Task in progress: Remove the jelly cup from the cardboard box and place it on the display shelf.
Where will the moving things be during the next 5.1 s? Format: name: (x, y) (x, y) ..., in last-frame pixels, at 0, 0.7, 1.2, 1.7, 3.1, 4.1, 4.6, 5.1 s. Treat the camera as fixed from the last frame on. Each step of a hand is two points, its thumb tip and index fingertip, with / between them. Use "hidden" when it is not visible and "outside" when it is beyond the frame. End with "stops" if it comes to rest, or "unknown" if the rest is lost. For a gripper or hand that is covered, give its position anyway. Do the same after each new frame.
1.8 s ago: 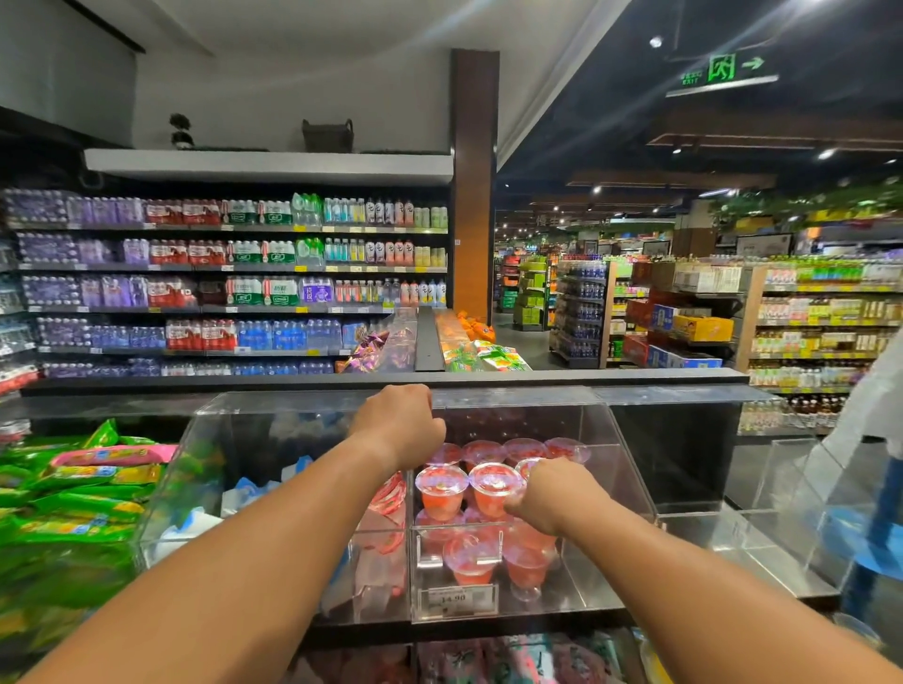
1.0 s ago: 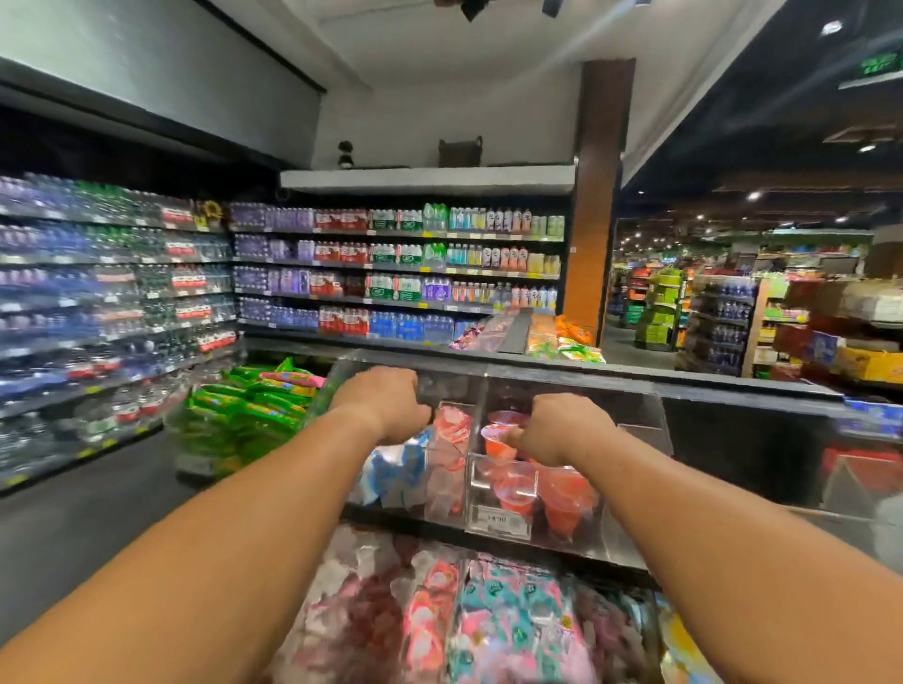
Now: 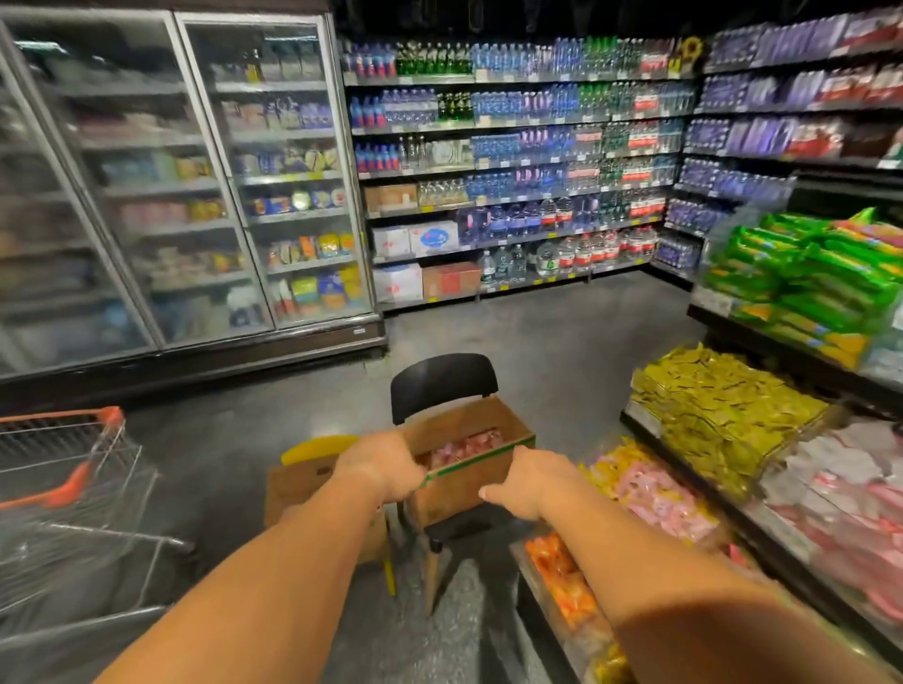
red jelly cup: hidden hidden hidden hidden (597, 308) outside outside outside
red jelly cup: hidden hidden hidden hidden (549, 320) outside outside outside
red jelly cup: hidden hidden hidden hidden (522, 313) outside outside outside
left hand: (426, 464)/(408, 457) (432, 413)/(424, 416) (453, 457)/(447, 463) (459, 455)/(449, 468) (574, 296)/(560, 298) outside outside outside
right hand: (474, 489)/(516, 466) (466, 412)/(479, 404) (468, 451)/(471, 456) (461, 458)/(462, 460) (588, 295)/(604, 296) outside outside outside

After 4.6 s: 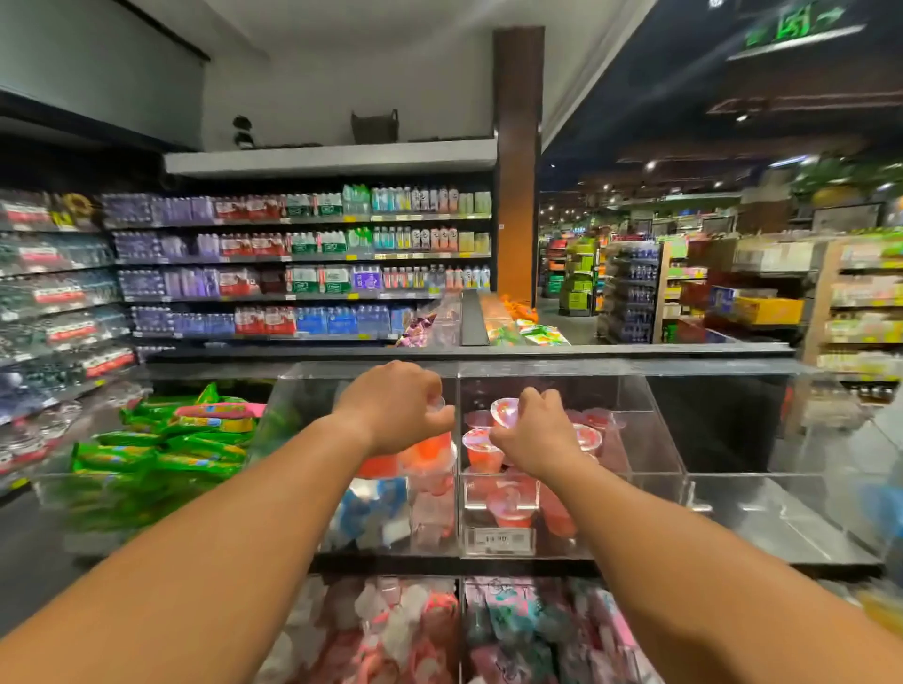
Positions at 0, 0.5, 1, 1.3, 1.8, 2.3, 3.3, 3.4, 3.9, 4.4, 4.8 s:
red jelly cup: (506, 415) (501, 453) (502, 459) (501, 460) (505, 465) stops
red jelly cup: (429, 451) (435, 445) (441, 452) (442, 453) (468, 436) (513, 404) (483, 392) stops
red jelly cup: (378, 465) (390, 458) (397, 463) (400, 464) (417, 455) (420, 450) (400, 438) (405, 436) (490, 395) (545, 403) (524, 390)
left hand: (452, 404)/(433, 407) (457, 398)/(438, 403) (466, 405)/(445, 408) (468, 408)/(448, 410) (478, 384)/(455, 406) (462, 362)/(446, 398) (455, 352)/(432, 387) (458, 350)/(435, 385) (452, 316)/(474, 350) (455, 348)/(446, 380) (423, 374)/(408, 407)
right hand: (490, 434)/(515, 414) (487, 460)/(511, 438) (474, 457)/(517, 452) (481, 458)/(517, 450) (477, 464)/(479, 394) (498, 423)/(521, 372) (468, 410)/(494, 399) (473, 407)/(502, 397) (458, 421)/(497, 377) (528, 403)/(562, 397) (509, 398)/(532, 400)

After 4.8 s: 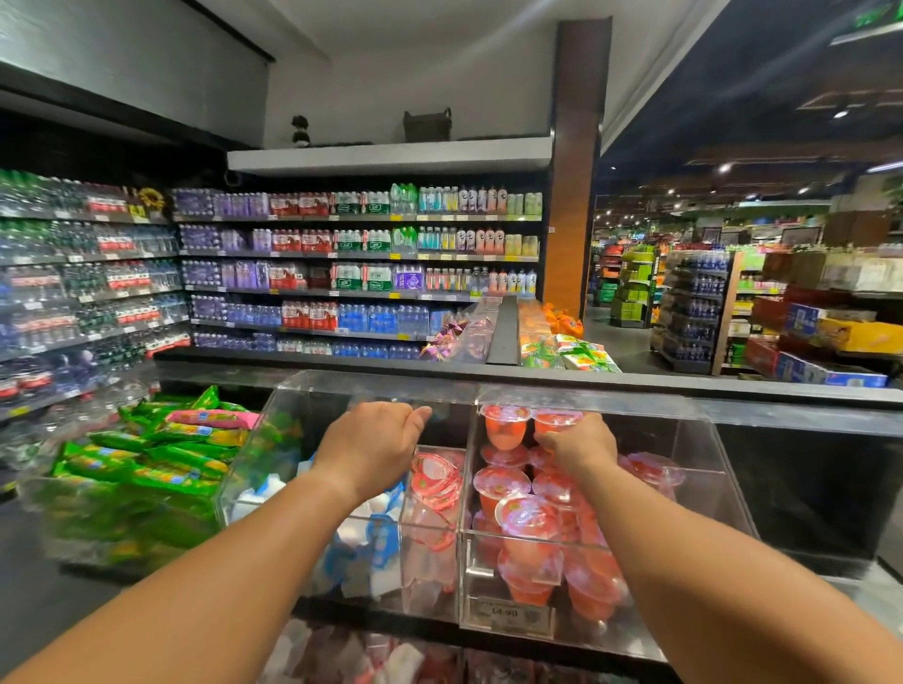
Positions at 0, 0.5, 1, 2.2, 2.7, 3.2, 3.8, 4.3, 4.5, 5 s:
left hand: (425, 404)/(403, 444) (408, 449)/(379, 471) outside unknown
right hand: (536, 434)/(565, 439) (559, 454)/(589, 437) outside/(289, 662) outside outside outside outside outside outside outside

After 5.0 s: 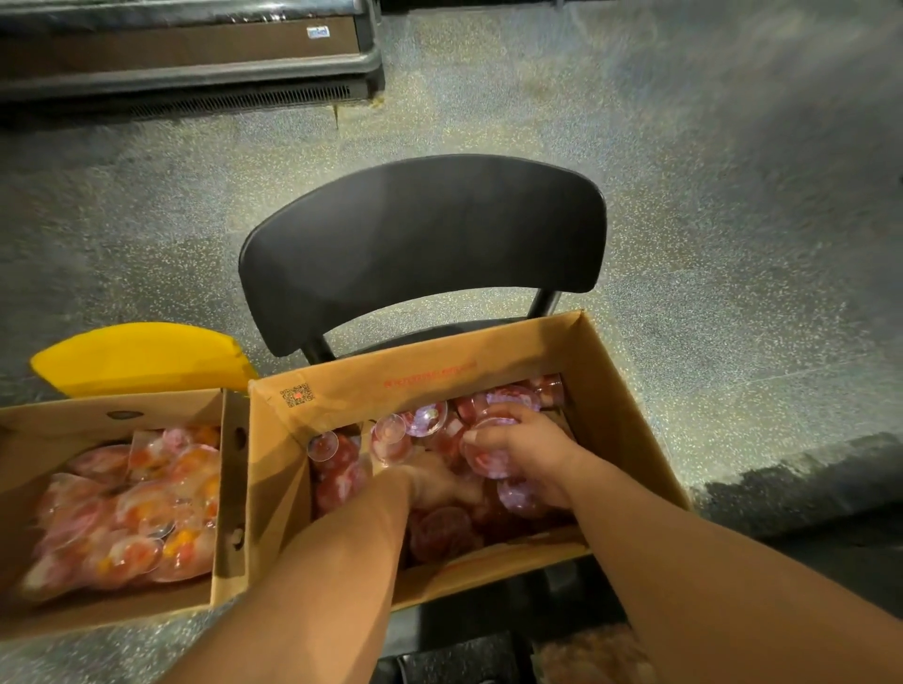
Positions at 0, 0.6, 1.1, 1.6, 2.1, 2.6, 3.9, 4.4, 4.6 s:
red jelly cup: (491, 447) (608, 373) hidden hidden hidden hidden hidden hidden hidden
left hand: (490, 503)/(468, 466) (464, 390)/(427, 308) unknown
right hand: (465, 444)/(477, 419) (558, 355)/(567, 342) unknown

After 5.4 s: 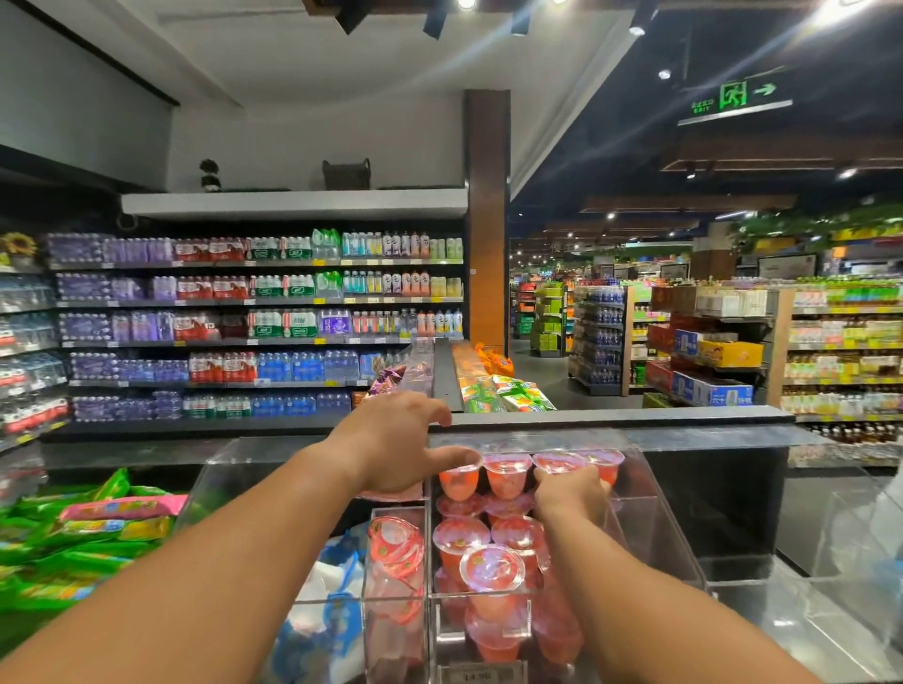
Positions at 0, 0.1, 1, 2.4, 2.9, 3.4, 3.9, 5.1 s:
red jelly cup: (392, 491) (391, 493) (499, 460) (569, 481) (583, 494) stops
left hand: (479, 452)/(450, 420) (476, 453)/(448, 423) (468, 388)/(486, 443) (437, 434)/(426, 483) (372, 544)/(328, 525) unknown
right hand: (540, 467)/(575, 476) (537, 463)/(574, 474) (466, 478)/(486, 419) (536, 501)/(567, 459) (437, 566)/(464, 509) unknown

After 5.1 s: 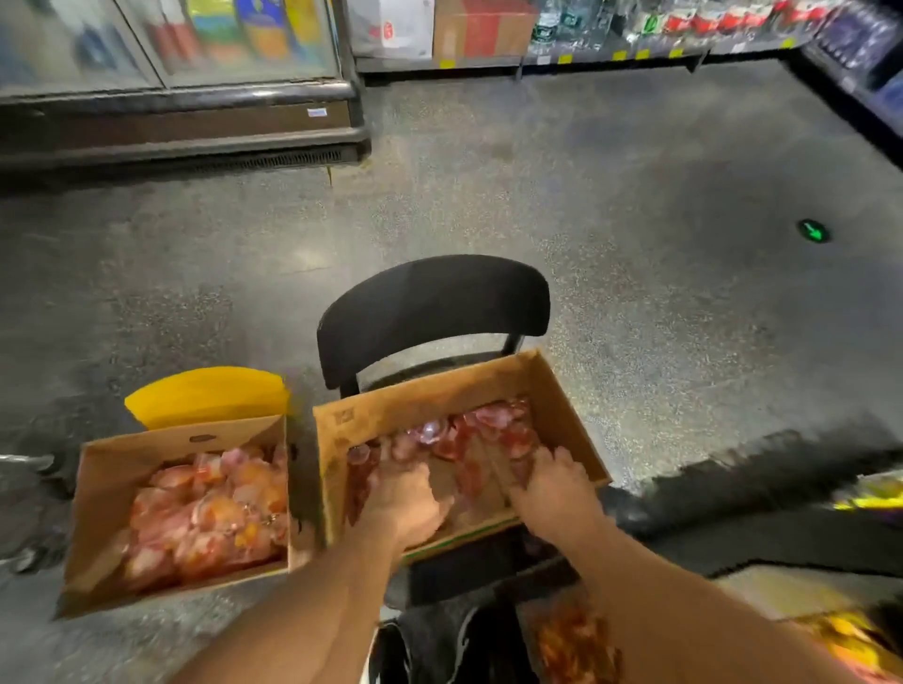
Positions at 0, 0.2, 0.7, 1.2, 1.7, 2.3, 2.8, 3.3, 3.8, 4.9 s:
red jelly cup: hidden hidden hidden hidden (505, 405) outside hidden hidden hidden hidden
red jelly cup: hidden hidden hidden hidden (468, 431) (662, 403) hidden hidden hidden hidden
left hand: (454, 491)/(422, 471) (484, 480)/(460, 451) (475, 483)/(472, 439) (464, 488)/(455, 455) (467, 415)/(458, 420) (616, 407)/(666, 332) unknown
right hand: (515, 481)/(537, 459) (521, 459)/(535, 441) (514, 440)/(530, 413) (510, 447)/(513, 434) (511, 408)/(513, 393) outside unknown

